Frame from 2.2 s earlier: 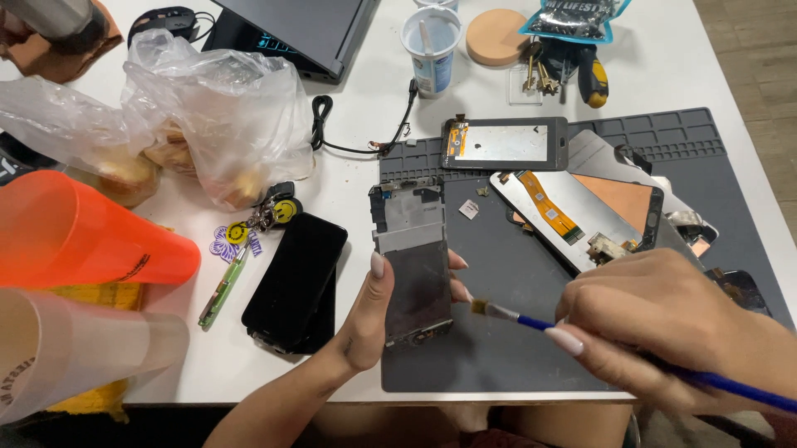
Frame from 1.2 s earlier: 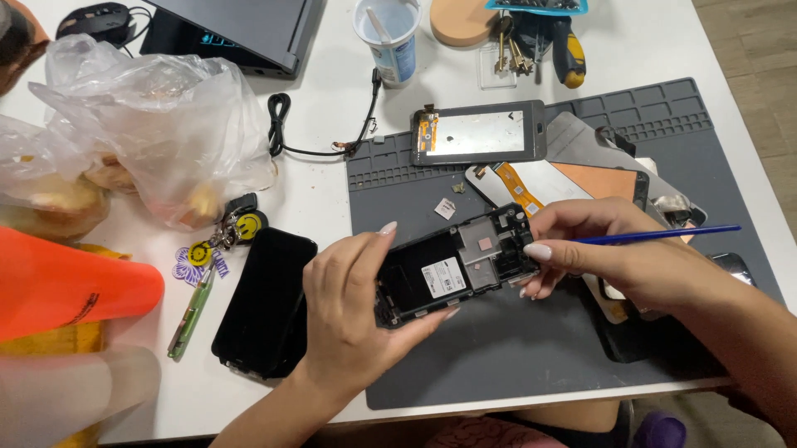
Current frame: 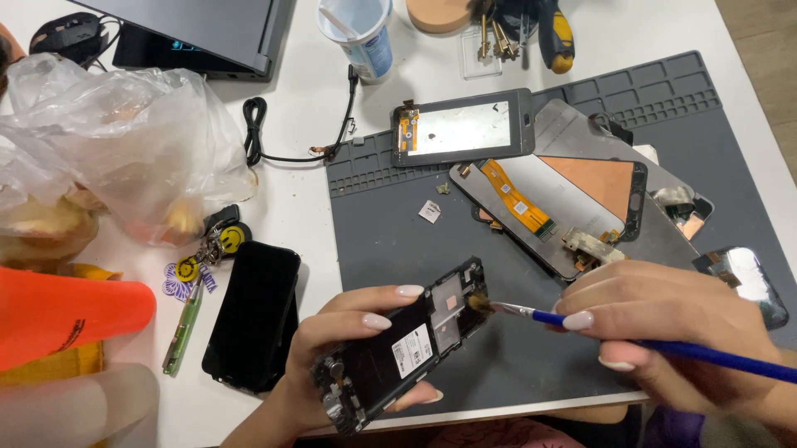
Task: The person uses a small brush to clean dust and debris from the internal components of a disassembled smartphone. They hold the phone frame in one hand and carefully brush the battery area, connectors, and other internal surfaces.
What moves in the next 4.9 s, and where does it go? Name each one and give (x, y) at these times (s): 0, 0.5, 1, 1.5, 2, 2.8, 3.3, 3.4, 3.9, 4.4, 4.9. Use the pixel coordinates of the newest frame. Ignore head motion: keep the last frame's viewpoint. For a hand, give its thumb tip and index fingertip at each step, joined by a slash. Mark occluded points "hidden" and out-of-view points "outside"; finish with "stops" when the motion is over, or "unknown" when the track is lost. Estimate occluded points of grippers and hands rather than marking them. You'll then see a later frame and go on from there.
blue-handled brush: (648, 342) (650, 263) (639, 372) (635, 362) (643, 364) (676, 358) (684, 356) (689, 334) (676, 367) (666, 400) (692, 337)
black phone frame with white label: (405, 345) (418, 356) (448, 350) (445, 349) (444, 351) (445, 352) (445, 352) (442, 352) (440, 352) (443, 350) (429, 352)
left hand: (431, 401)/(374, 328) (444, 403)/(387, 359) (443, 380)/(429, 395) (447, 383)/(424, 396) (449, 385)/(421, 394) (457, 393)/(421, 391) (456, 401)/(423, 385) (452, 399)/(413, 394) (448, 404)/(423, 398) (456, 394)/(419, 393) (462, 387)/(399, 370)
right hand: (616, 350)/(582, 323) (643, 264)/(606, 276) (576, 368)/(551, 337) (598, 354)/(575, 313) (585, 353)/(563, 325) (611, 361)/(582, 330) (593, 349)/(577, 327) (610, 332)/(588, 318) (594, 353)/(576, 332) (585, 382)/(572, 353) (615, 325)/(592, 297)

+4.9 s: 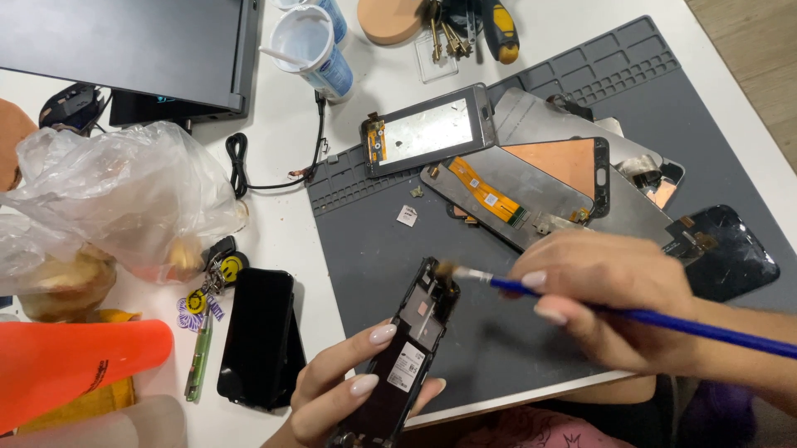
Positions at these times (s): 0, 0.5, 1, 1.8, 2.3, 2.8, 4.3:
blue-handled brush: (623, 312) (612, 335) (591, 369) (589, 358) (586, 376) (563, 389) (534, 404)
black phone frame with white label: (401, 356) (395, 357) (396, 351) (395, 354) (389, 352) (385, 342) (390, 336)
left hand: (442, 386)/(365, 377) (441, 392)/(353, 375) (433, 379)/(359, 372) (437, 374)/(363, 373) (433, 380)/(353, 369) (426, 374)/(352, 351) (418, 346)/(368, 362)
right hand: (552, 310)/(530, 285) (549, 336)/(526, 308) (524, 369)/(503, 350) (526, 350)/(509, 325) (541, 375)/(504, 351) (521, 394)/(496, 376) (497, 426)/(482, 380)

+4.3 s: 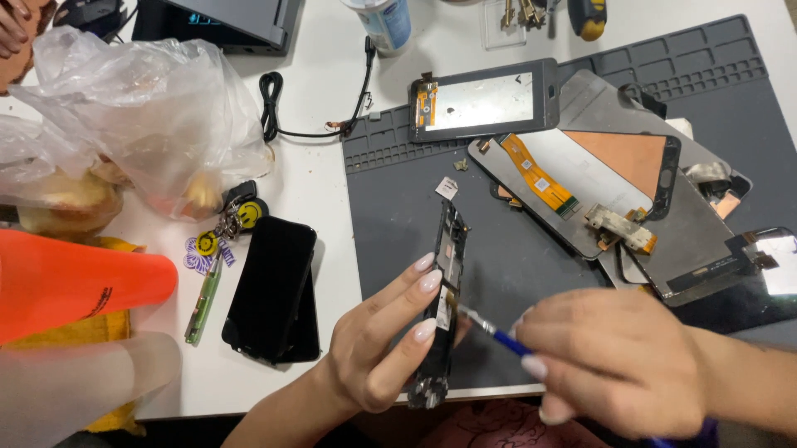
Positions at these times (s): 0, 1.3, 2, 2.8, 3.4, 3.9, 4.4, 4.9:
blue-handled brush: (592, 396) (578, 322) (574, 362) (577, 394) (606, 387) (611, 373) (610, 373) (595, 367)
black phone frame with white label: (441, 305) (436, 286) (437, 276) (444, 295) (476, 332) (478, 359) stops
left hand: (462, 320)/(422, 328) (451, 297)/(410, 328) (444, 297)/(413, 338) (469, 321)/(412, 315) (481, 391)/(456, 297) (475, 421)/(474, 309) (469, 428)/(475, 308) (476, 426)/(475, 310)
right hand: (545, 413)/(537, 364) (554, 345)/(524, 340) (544, 377)/(517, 371) (565, 408)/(521, 383) (572, 396)/(540, 382) (587, 377)/(551, 355) (579, 378)/(544, 355) (589, 391)/(570, 340)

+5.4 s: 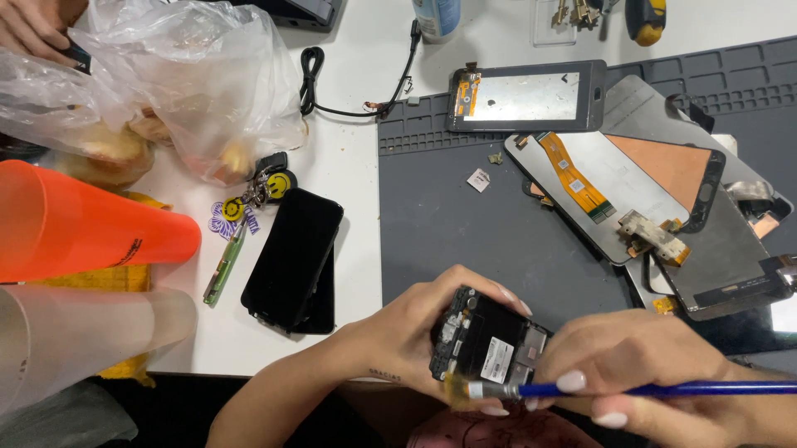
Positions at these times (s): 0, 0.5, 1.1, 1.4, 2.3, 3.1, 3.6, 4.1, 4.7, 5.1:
blue-handled brush: (635, 389) (650, 395) (774, 424) outside (737, 248) outside outside outside outside outside
black phone frame with white label: (489, 348) (488, 364) (473, 356) (469, 362) (334, 258) (293, 253) (298, 256) stops
dark-bezel phone screen panel: (527, 97) (527, 97) (527, 97) (527, 97) (527, 97) (527, 97) (527, 97) (527, 97) (528, 92) (557, 204)
left hand: (490, 415)/(503, 302) (487, 433)/(502, 325) (491, 423)/(498, 337) (492, 422)/(497, 344) (388, 274)/(300, 228) (334, 254)/(245, 218) (348, 264)/(277, 196) (497, 181)/(515, 130) (504, 149)/(550, 41) (511, 237)/(597, 151)
right hand: (600, 405)/(561, 386) (606, 406)/(575, 380) (714, 420)/(670, 388) outside/(629, 418) (703, 232)/(678, 248) unknown

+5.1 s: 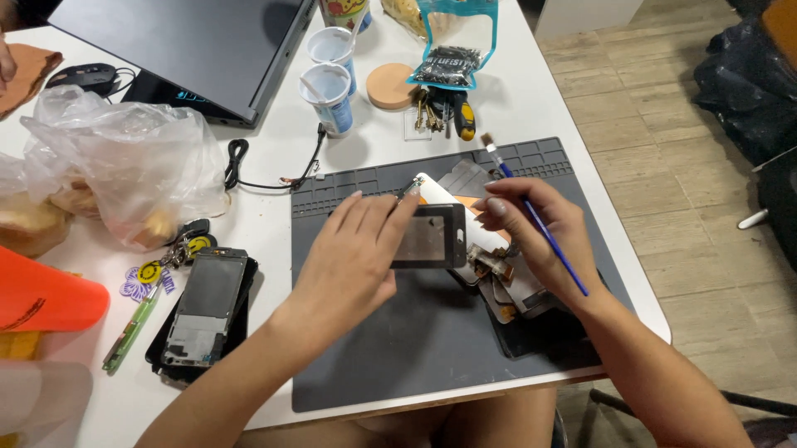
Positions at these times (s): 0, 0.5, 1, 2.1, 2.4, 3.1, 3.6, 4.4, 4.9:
blue-handled brush: (536, 217) (541, 223) (512, 243) (475, 301) (505, 289) (521, 281) (519, 288) (508, 287) (519, 291)
dark-bezel phone screen panel: (411, 236) (411, 233) (384, 263) (360, 298) (360, 303) (360, 304) (350, 313) stops
left hand: (382, 263)/(415, 193) (396, 282)/(327, 191) (373, 319)/(379, 215) (338, 310)/(389, 276) (352, 301)/(402, 280) (357, 283)/(406, 302) (353, 287)/(374, 333) (345, 283)/(386, 317) (343, 282)/(390, 311)
right hand: (496, 205)/(489, 194) (484, 209)/(471, 219) (456, 235)/(440, 248) (446, 298)/(441, 284) (477, 279)/(482, 277) (480, 274)/(466, 264) (457, 276)/(469, 278) (462, 265)/(469, 281) (464, 264)/(479, 280)

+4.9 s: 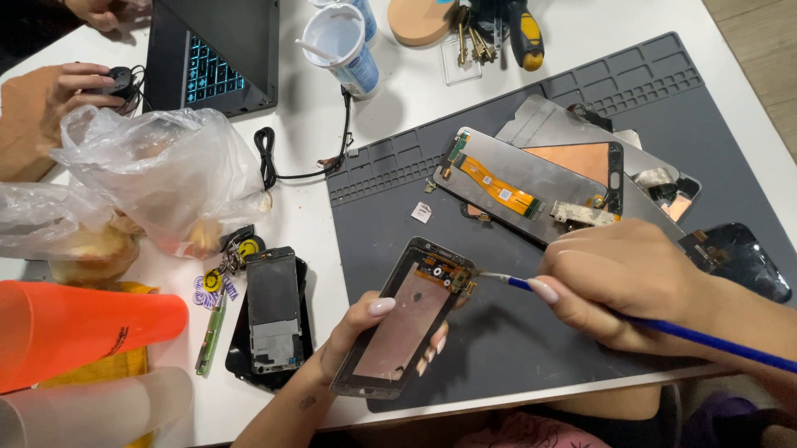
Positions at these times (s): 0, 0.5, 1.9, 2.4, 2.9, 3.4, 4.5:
blue-handled brush: (641, 320) (632, 324) (595, 318) (556, 359) (541, 360) (538, 384) (544, 363)
dark-bezel phone screen panel: (402, 320) (413, 326) (429, 323) (426, 315) (414, 308) (422, 312) (416, 289)
left hand: (391, 298)/(454, 314) (406, 306)/(449, 335) (407, 309)/(462, 327) (388, 297)/(467, 306) (385, 291)/(460, 286) (393, 294)/(465, 299) (381, 274)/(452, 288)
right hand: (549, 282)/(573, 295) (550, 307)/(573, 309) (544, 324)/(531, 311) (503, 348)/(515, 341) (502, 350)/(504, 336) (506, 384)/(504, 358) (498, 393)/(505, 372)

